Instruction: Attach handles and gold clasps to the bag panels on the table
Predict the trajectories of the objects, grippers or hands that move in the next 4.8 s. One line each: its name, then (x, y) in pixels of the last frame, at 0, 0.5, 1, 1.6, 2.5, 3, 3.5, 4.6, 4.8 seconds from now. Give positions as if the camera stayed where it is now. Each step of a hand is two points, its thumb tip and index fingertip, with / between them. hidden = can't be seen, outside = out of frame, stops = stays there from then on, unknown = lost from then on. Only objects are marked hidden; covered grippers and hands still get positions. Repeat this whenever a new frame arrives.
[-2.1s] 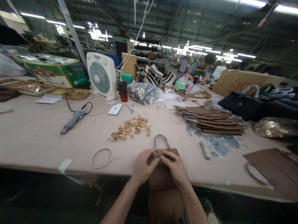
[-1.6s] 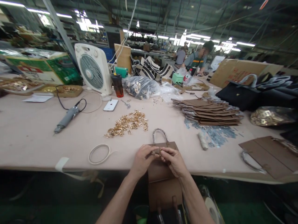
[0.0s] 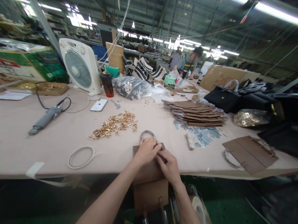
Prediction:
brown bag panel with handle: (151, 177) (151, 177) (151, 177) (151, 177) (150, 178) (150, 182) (164, 182) (158, 171) (159, 171)
brown strap with gold clasp: (165, 149) (166, 143) (167, 144) (167, 145) (168, 146) hidden hidden (179, 145) (177, 146)
left hand: (161, 145)/(160, 150) (158, 156)/(156, 146) (161, 157)/(155, 144) (161, 156)/(155, 144) (160, 154)/(155, 145) (159, 140)/(155, 151) unknown
right hand: (158, 155)/(154, 152) (163, 147)/(163, 146) (163, 147)/(163, 146) (161, 148)/(161, 146) (162, 152)/(160, 146) (180, 158)/(172, 152) (185, 145)/(169, 147) (171, 145)/(172, 141) (171, 147)/(171, 143)

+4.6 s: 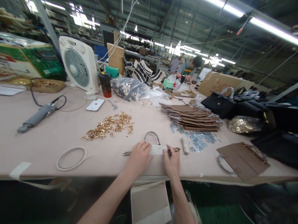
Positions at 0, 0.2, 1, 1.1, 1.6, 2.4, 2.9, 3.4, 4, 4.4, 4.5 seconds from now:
small metal backing plate: hidden hidden hidden hidden (199, 143) (152, 149) (152, 149) stops
right hand: (165, 150)/(167, 145) (165, 151)/(166, 147) (203, 143)/(202, 141) (200, 143)/(200, 141) (198, 142)/(198, 142) (155, 150)/(153, 150) (154, 148)/(153, 149) (156, 151)/(152, 152) stops

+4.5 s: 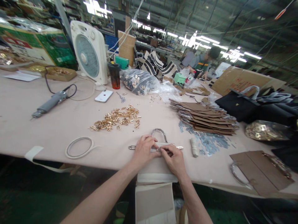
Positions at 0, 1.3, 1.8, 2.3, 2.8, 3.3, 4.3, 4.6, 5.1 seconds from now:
brown bag panel with handle: (156, 179) (156, 179) (157, 178) (158, 181) (158, 182) (160, 172) (158, 179) stops
small metal backing plate: hidden hidden hidden hidden hidden hidden (198, 141) (172, 148) (169, 148)
left hand: (162, 153)/(159, 149) (161, 155)/(159, 147) (158, 150)/(159, 144) (155, 150)/(159, 147) (173, 156)/(172, 148) (170, 147)/(169, 146) (172, 156)/(171, 146) stops
right hand: (162, 149)/(160, 149) (163, 150)/(160, 150) (171, 148)/(170, 143) (175, 152)/(174, 145) (175, 152)/(173, 145) (175, 152)/(173, 144) (198, 142)/(196, 140) (175, 146)/(173, 146) (171, 144)/(170, 147)

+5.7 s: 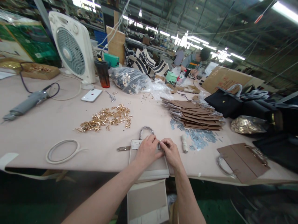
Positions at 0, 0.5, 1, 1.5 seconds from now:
right hand: (161, 143)/(161, 145) (160, 142)/(160, 144) (161, 143)/(159, 144) (200, 143)/(198, 139)

